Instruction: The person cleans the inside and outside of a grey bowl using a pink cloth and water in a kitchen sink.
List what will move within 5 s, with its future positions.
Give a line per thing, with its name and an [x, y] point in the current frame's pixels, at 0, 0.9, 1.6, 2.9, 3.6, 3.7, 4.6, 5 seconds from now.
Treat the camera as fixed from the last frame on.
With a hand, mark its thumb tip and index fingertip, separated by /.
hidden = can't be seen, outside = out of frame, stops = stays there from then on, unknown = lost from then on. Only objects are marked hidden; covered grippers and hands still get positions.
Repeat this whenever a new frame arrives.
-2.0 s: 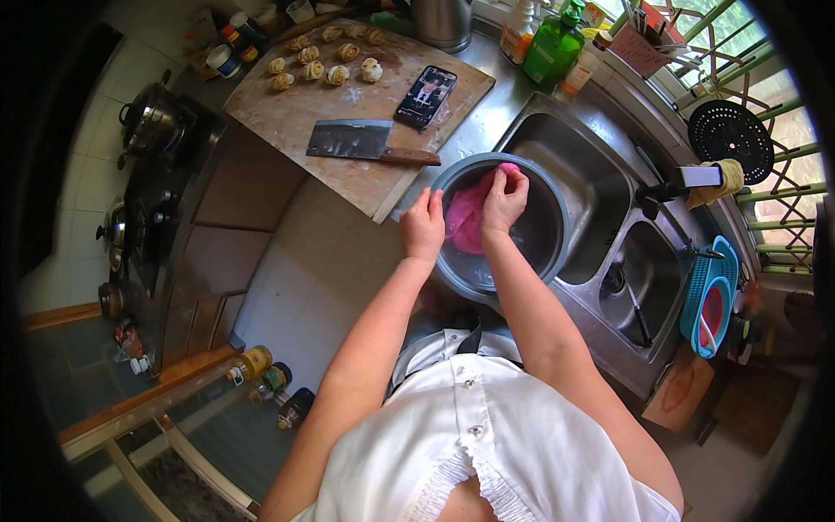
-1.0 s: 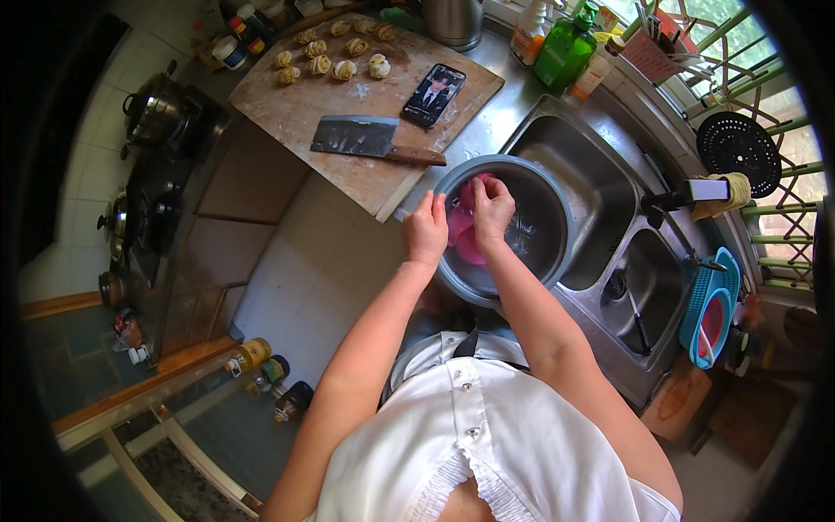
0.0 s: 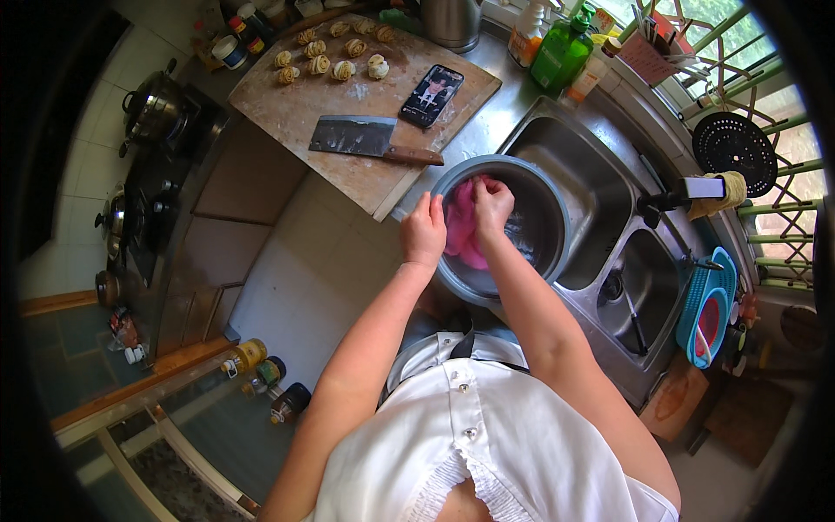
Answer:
pink cloth: [462, 226] [470, 261] [466, 242] [474, 250] [470, 251] [470, 242] [466, 231] [473, 229]
right hand: [476, 179]/[478, 182] [444, 232]/[443, 227] [470, 199]/[473, 204] [478, 224]/[478, 213] [459, 214]/[456, 207] [470, 194]/[468, 186] [461, 203]/[463, 201] [483, 181]/[483, 187]

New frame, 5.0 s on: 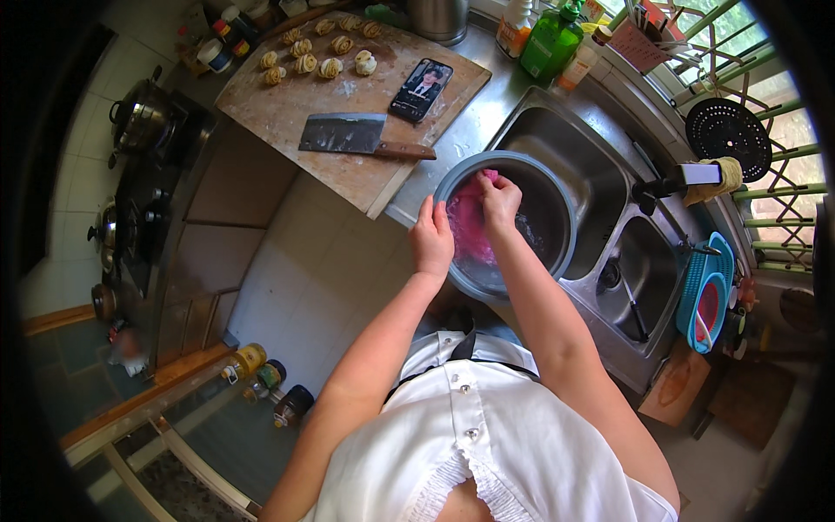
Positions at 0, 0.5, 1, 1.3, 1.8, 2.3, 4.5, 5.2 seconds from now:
pink cloth: [470, 222] [468, 234] [510, 248] [469, 212] [455, 245] [466, 217] [469, 215] [478, 206]
left hand: [442, 203]/[432, 194] [441, 203]/[436, 200] [438, 204]/[434, 198] [440, 230]/[434, 226] [436, 163]/[446, 172] [435, 181]/[434, 179] [428, 188]/[434, 198] [430, 191]/[436, 200]
right hand: [479, 174]/[479, 180] [475, 184]/[481, 180] [452, 208]/[453, 203] [496, 161]/[496, 159] [444, 212]/[443, 203] [495, 170]/[496, 167] [501, 162]/[502, 158] [454, 233]/[453, 231]

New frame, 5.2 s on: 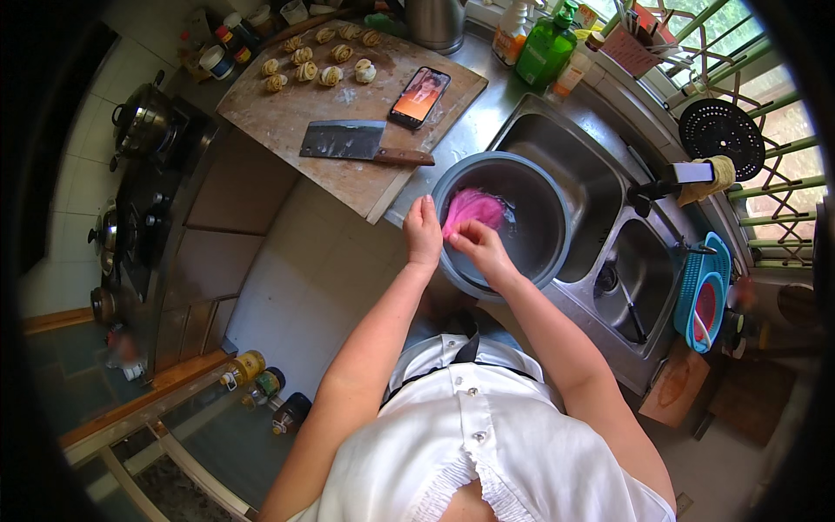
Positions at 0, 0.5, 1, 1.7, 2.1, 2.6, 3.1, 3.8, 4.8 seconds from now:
pink cloth: [474, 210] [463, 222] [475, 212] [485, 229] [468, 214] [463, 202] [457, 227] [460, 220] [463, 231]
left hand: [426, 197]/[433, 206] [426, 203]/[431, 211] [420, 230]/[431, 232] [428, 187]/[433, 184] [429, 192]/[430, 193] [432, 194]/[435, 195] [430, 196]/[432, 199] stops
right hand: [451, 237]/[450, 235] [490, 163]/[492, 159] [438, 216]/[439, 212] [439, 230]/[437, 223] [515, 170]/[520, 167] [467, 177]/[467, 178] [465, 180]/[466, 182] [457, 185]/[460, 187] [454, 182]/[454, 189]

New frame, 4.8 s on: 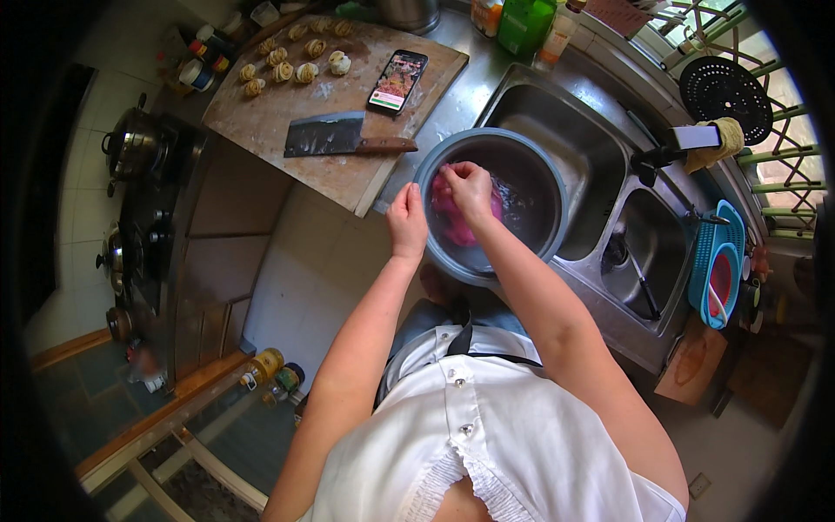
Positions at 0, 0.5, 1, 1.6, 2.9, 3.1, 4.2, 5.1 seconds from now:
grey bowl: [489, 206] [491, 205] [491, 205] [491, 206] [480, 228] [481, 220] [487, 209] [490, 218]
pink cloth: [457, 215] [482, 198] [453, 214] [482, 208] [480, 243] [453, 230] [455, 206] [456, 212]
right hand: [443, 165]/[444, 172] [439, 208]/[443, 206] [439, 166]/[439, 173] [440, 192]/[443, 182] [413, 225]/[415, 221] [442, 161]/[443, 161] [473, 144]/[473, 146] [483, 168]/[483, 153]

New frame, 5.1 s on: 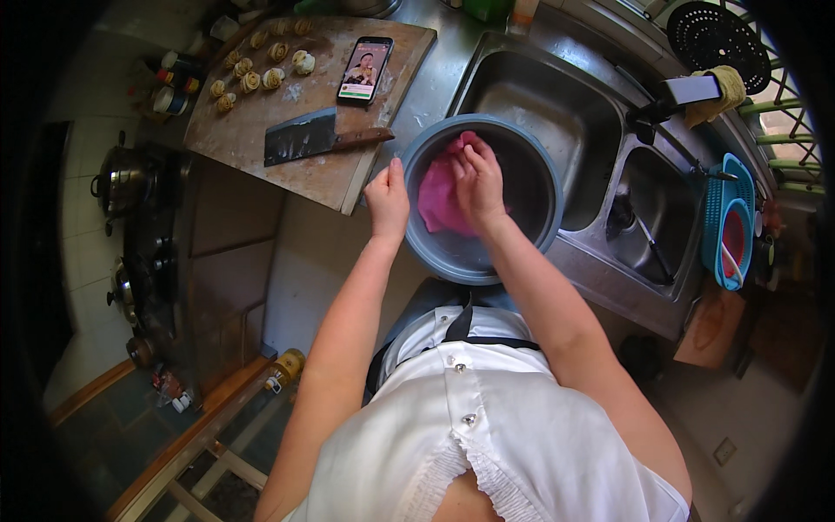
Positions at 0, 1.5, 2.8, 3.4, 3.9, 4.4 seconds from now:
grey bowl: [480, 197] [465, 185] [449, 186] [434, 175] stops
left hand: [395, 161]/[402, 181] [396, 168]/[390, 171] [395, 147]/[382, 148] [363, 204]/[376, 200] [358, 192]/[367, 200] [358, 185]/[358, 186]
right hand: [465, 146]/[464, 130] [424, 232]/[404, 209] [435, 281]/[422, 237] [376, 223]/[386, 188] [447, 229]/[466, 226] [368, 191]/[358, 207]

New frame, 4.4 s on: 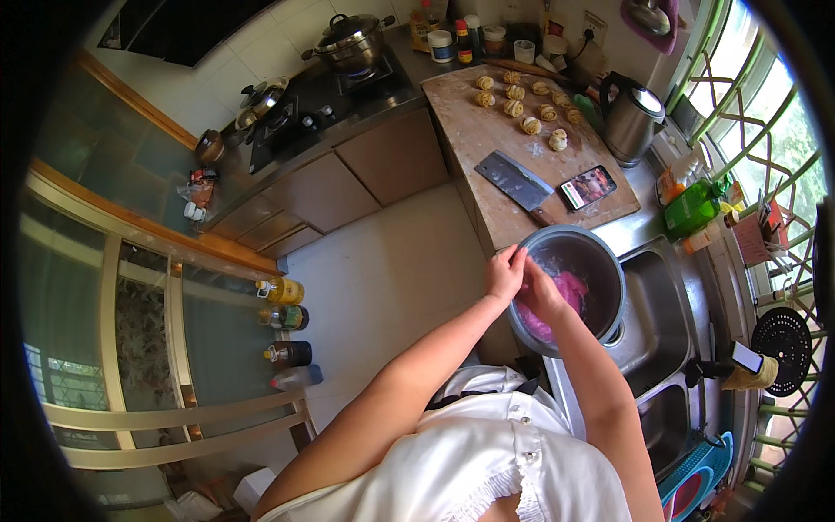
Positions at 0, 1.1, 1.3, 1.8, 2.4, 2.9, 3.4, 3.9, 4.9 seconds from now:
left hand: [523, 248]/[518, 248] [502, 270]/[514, 272] [507, 261]/[517, 263] [525, 238]/[527, 245] [532, 233]/[530, 237] [551, 221]/[544, 235] [506, 265]/[515, 269] [521, 243]/[523, 246] [530, 245]/[530, 250]
right hand: [525, 258]/[506, 259] [500, 301]/[506, 271] [511, 293]/[515, 272] [543, 340]/[548, 345] [519, 276]/[515, 275] [513, 350]/[524, 331] [509, 289]/[504, 285] [562, 348]/[570, 351] [556, 293]/[543, 275]

